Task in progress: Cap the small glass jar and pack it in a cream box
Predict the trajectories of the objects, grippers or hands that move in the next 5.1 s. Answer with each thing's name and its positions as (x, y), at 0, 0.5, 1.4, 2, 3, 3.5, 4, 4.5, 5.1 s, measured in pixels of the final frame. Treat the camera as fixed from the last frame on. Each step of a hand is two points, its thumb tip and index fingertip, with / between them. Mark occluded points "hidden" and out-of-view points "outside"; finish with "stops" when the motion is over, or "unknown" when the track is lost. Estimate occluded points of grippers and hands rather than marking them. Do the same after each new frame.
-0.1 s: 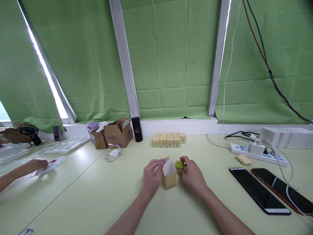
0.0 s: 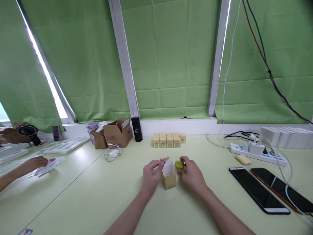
small glass jar with green lid: (179, 166) (179, 167) (179, 155) (174, 161) (170, 173) (170, 174) stops
left hand: (163, 163)/(166, 165) (160, 169)/(165, 162) stops
right hand: (183, 170)/(181, 161) (183, 170)/(181, 162) (182, 160)/(183, 152) (177, 165)/(177, 155) (176, 180)/(171, 173) (174, 172)/(170, 174) (172, 172)/(170, 176) (172, 172)/(169, 176) (180, 166)/(177, 161)

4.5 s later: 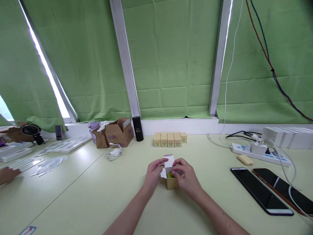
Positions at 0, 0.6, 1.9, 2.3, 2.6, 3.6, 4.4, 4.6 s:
left hand: (163, 170)/(168, 161) (163, 169)/(168, 161) (169, 168)/(169, 162) (169, 170)/(168, 162) (169, 170)/(168, 163) (168, 169)/(163, 160) (169, 170)/(167, 169) (168, 171)/(167, 170)
right hand: (173, 171)/(170, 176) (181, 165)/(178, 160) (182, 169)/(179, 158) (182, 169)/(179, 158) (181, 170)/(178, 158) (175, 171)/(176, 160) stops

